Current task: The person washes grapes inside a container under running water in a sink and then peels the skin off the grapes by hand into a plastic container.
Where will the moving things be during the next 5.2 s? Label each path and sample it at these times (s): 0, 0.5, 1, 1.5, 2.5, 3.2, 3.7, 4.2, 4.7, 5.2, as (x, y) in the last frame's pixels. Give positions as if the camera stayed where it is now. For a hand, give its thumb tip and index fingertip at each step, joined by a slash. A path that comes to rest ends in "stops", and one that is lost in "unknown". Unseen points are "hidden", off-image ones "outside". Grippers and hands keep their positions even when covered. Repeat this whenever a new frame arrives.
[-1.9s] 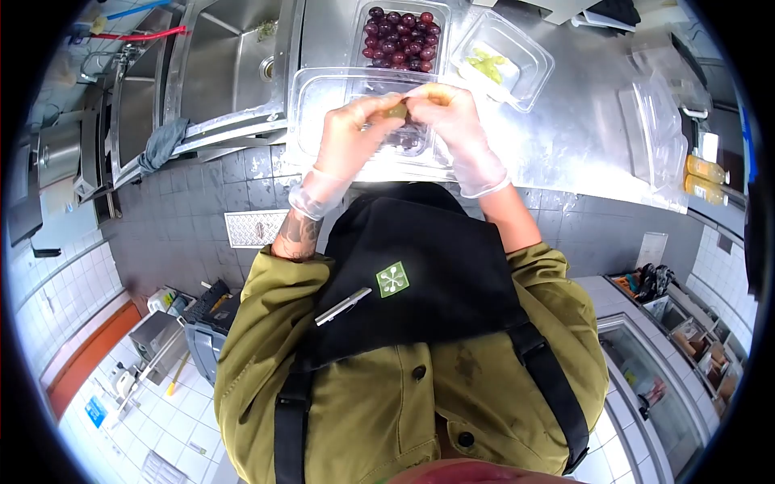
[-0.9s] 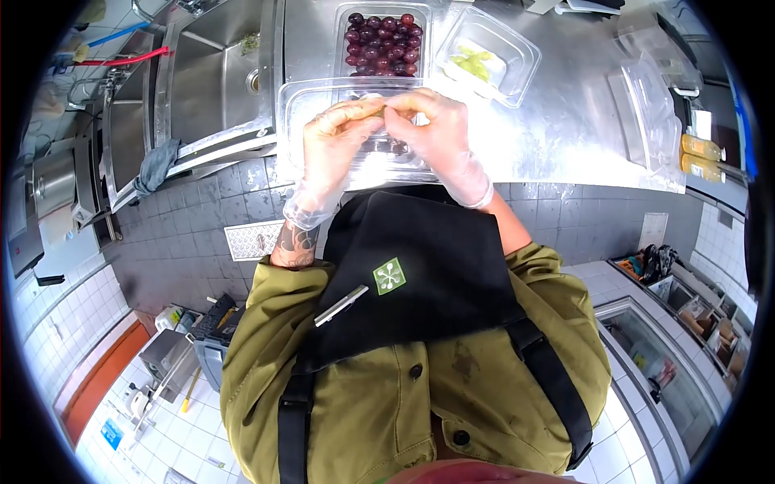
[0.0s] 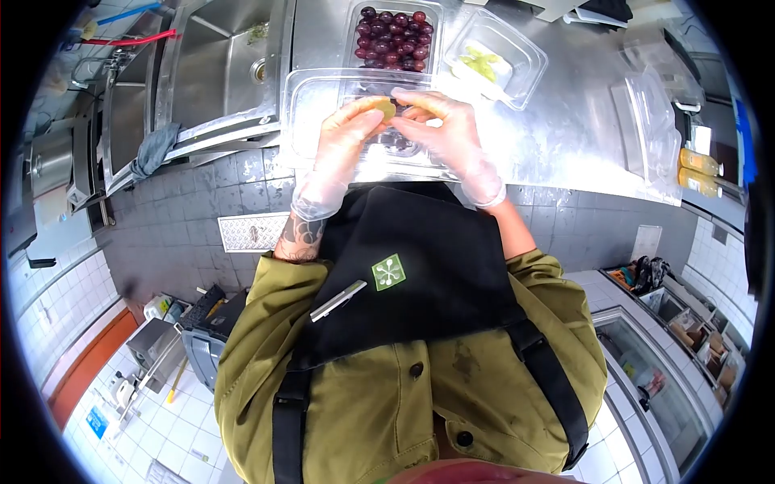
grape: (385, 109) (397, 104) (396, 96) (399, 99) (393, 104) (402, 112) (394, 123) (393, 128) (377, 117) (426, 62)
left hand: (377, 113)/(383, 99) (393, 112)/(395, 100) (393, 105)/(392, 89) (393, 108)/(395, 95) (388, 107)/(389, 90) (396, 116)/(398, 101) (391, 111)/(398, 105) (390, 112)/(395, 108) (366, 103)/(382, 99) (407, 47)/(424, 47)
right hand: (401, 122)/(398, 98) (397, 112)/(398, 91) (405, 109)/(397, 91) (409, 111)/(403, 94) (403, 112)/(404, 98) (406, 113)/(408, 102) (401, 115)/(403, 107) (398, 121)/(402, 105) (428, 107)/(430, 89) (438, 127)/(442, 115)

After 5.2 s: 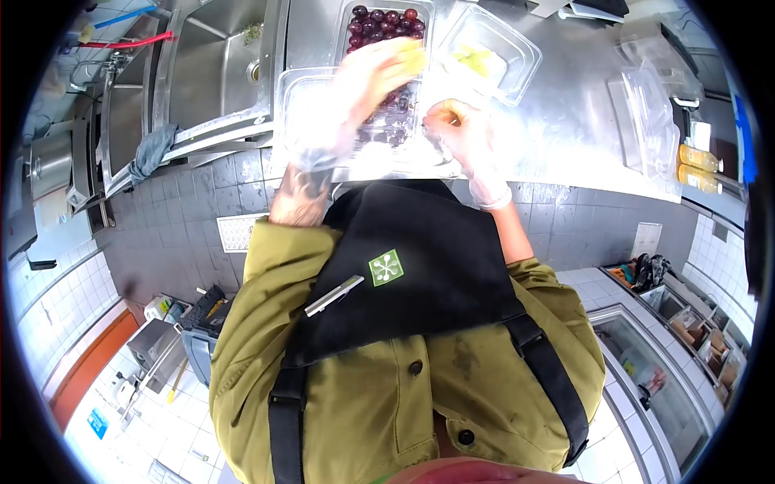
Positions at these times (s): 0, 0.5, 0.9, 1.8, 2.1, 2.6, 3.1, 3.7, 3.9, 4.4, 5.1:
grape: hidden hidden (401, 47) (395, 88) (395, 88) (397, 85) (379, 92) (400, 89) (394, 92) (391, 91) (403, 92)
left hand: (393, 44)/(411, 43) (371, 47)/(375, 35) (394, 53)/(397, 36) (392, 92)/(399, 82) (384, 92)/(392, 74) (396, 91)/(397, 74) (366, 88)/(377, 76) (385, 88)/(386, 76) (379, 87)/(393, 79) (388, 100)/(386, 79) (398, 105)/(399, 73)
right hand: (428, 123)/(432, 111) (481, 108)/(472, 96) (476, 95)/(464, 71) (403, 91)/(404, 84) (409, 96)/(409, 80) (408, 90)/(410, 77) (418, 106)/(415, 83) (410, 90)/(410, 79) (426, 89)/(418, 80) (407, 104)/(406, 81) (409, 103)/(408, 79)

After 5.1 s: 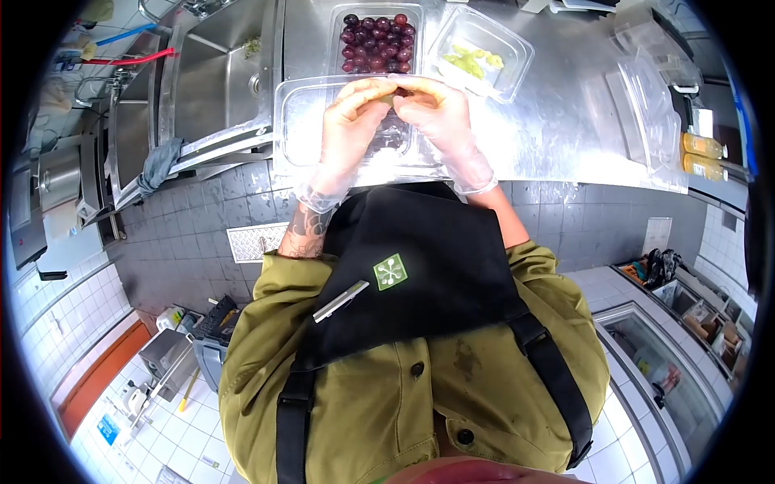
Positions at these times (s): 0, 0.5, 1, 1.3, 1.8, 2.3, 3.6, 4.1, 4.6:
grape: (392, 96) (392, 94) (378, 101) (381, 108) (389, 103) (385, 111) (373, 106) (394, 100) (496, 63)
left hand: (388, 109)/(387, 78) (389, 98)/(382, 78) (365, 101)/(380, 86) (372, 111)/(377, 97) (385, 110)/(385, 96) (381, 114)/(385, 100) (364, 113)/(372, 93) (381, 115)/(388, 95) (373, 61)/(372, 47)
right hand: (399, 106)/(396, 83) (408, 90)/(408, 75) (424, 95)/(420, 83) (386, 122)/(385, 95) (393, 107)/(392, 94) (401, 109)/(403, 92) (395, 120)/(391, 104) (393, 114)/(398, 94) (489, 70)/(498, 58)

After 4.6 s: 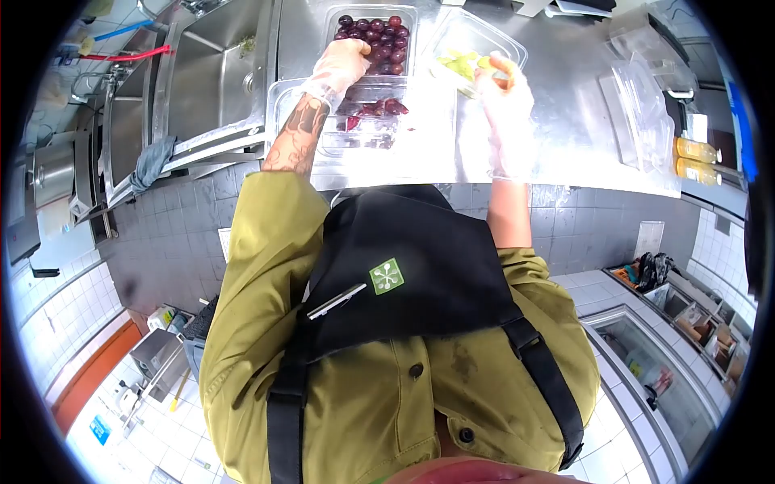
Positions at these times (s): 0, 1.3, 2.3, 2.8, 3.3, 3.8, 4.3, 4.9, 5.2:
grape: hidden (356, 99) (359, 110) (366, 99) (366, 105) (359, 105) (371, 100) (378, 92) (379, 99)
left hand: (366, 62)/(366, 49) (345, 97)/(353, 86) (346, 109)/(362, 95) (365, 108)/(359, 94) (353, 105)/(366, 89) (349, 107)/(360, 94) (369, 107)/(370, 93) (377, 102)/(374, 85) (377, 108)/(378, 88)
right hand: (481, 73)/(490, 60) (367, 107)/(365, 94) (391, 118)/(391, 98) (374, 109)/(376, 93) (390, 108)/(385, 97) (385, 119)/(383, 94) (383, 110)/(383, 95) (383, 102)/(386, 86) (391, 104)/(388, 91)

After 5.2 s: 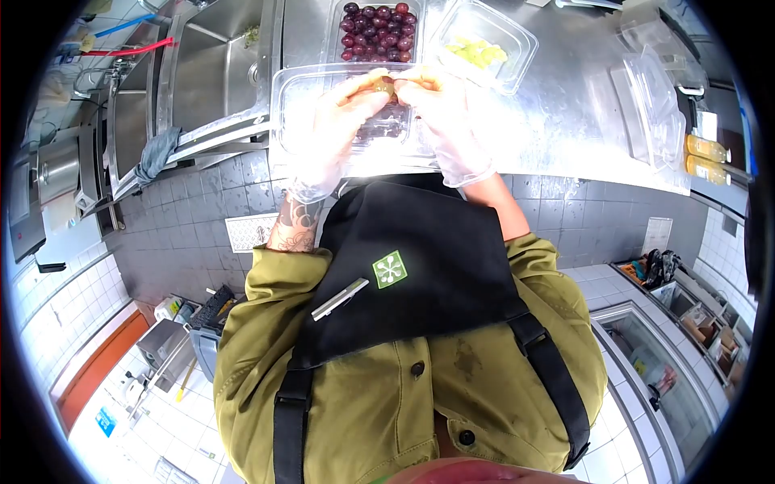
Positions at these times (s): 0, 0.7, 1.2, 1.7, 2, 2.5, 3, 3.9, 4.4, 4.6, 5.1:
grape: (385, 86) (390, 87) (378, 97) (362, 94) (373, 93) (386, 92) (378, 89) (379, 94) (378, 91) (385, 90) (396, 47)
left hand: (383, 95)/(384, 75) (362, 93)/(370, 80) (369, 97)/(376, 84) (355, 98)/(363, 83) (367, 99)/(370, 85) (377, 104)/(379, 86) (378, 103)/(373, 85) (375, 98)/(381, 91) (377, 98)/(383, 90) (379, 97)/(385, 87) (376, 52)/(386, 43)
right hand: (398, 91)/(395, 78) (399, 87)/(393, 80) (392, 98)/(389, 87) (408, 105)/(399, 89) (388, 108)/(389, 87) (386, 100)/(389, 85) (388, 103)/(385, 88) (396, 100)/(393, 86) (390, 99)/(390, 82) (400, 89)/(400, 77) (446, 111)/(441, 93)

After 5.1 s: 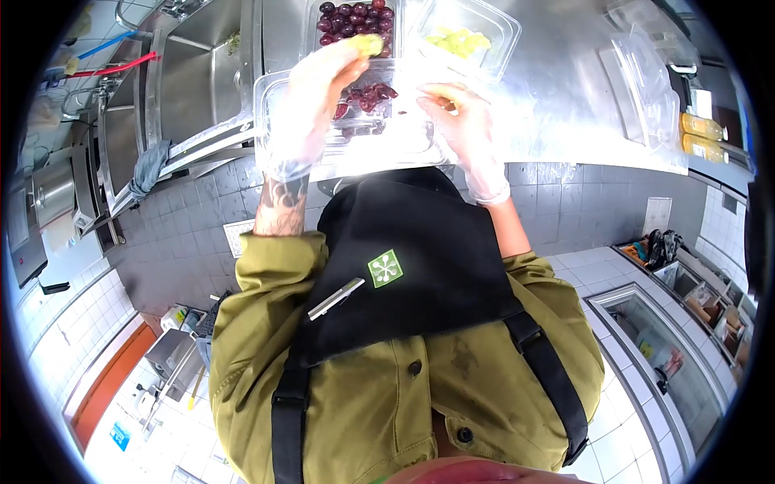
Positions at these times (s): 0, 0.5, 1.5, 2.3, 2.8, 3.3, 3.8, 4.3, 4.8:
grape: hidden hidden (384, 67) (382, 87) (366, 87) (361, 92) (367, 100) (356, 96) (340, 97)
left hand: (347, 52)/(358, 41) (358, 32)/(357, 24) (383, 78)/(391, 52) (379, 96)/(384, 77) (357, 87)/(359, 80) (345, 92)/(359, 83) (367, 106)/(379, 101) (345, 96)/(362, 90) (331, 98)/(345, 89)
right hand: (427, 104)/(421, 87) (415, 115)/(406, 98) (409, 84)/(404, 70) (405, 95)/(398, 84) (397, 90)/(389, 77) (367, 111)/(366, 82) (380, 116)/(380, 100) (392, 96)/(392, 77) (372, 115)/(367, 84)

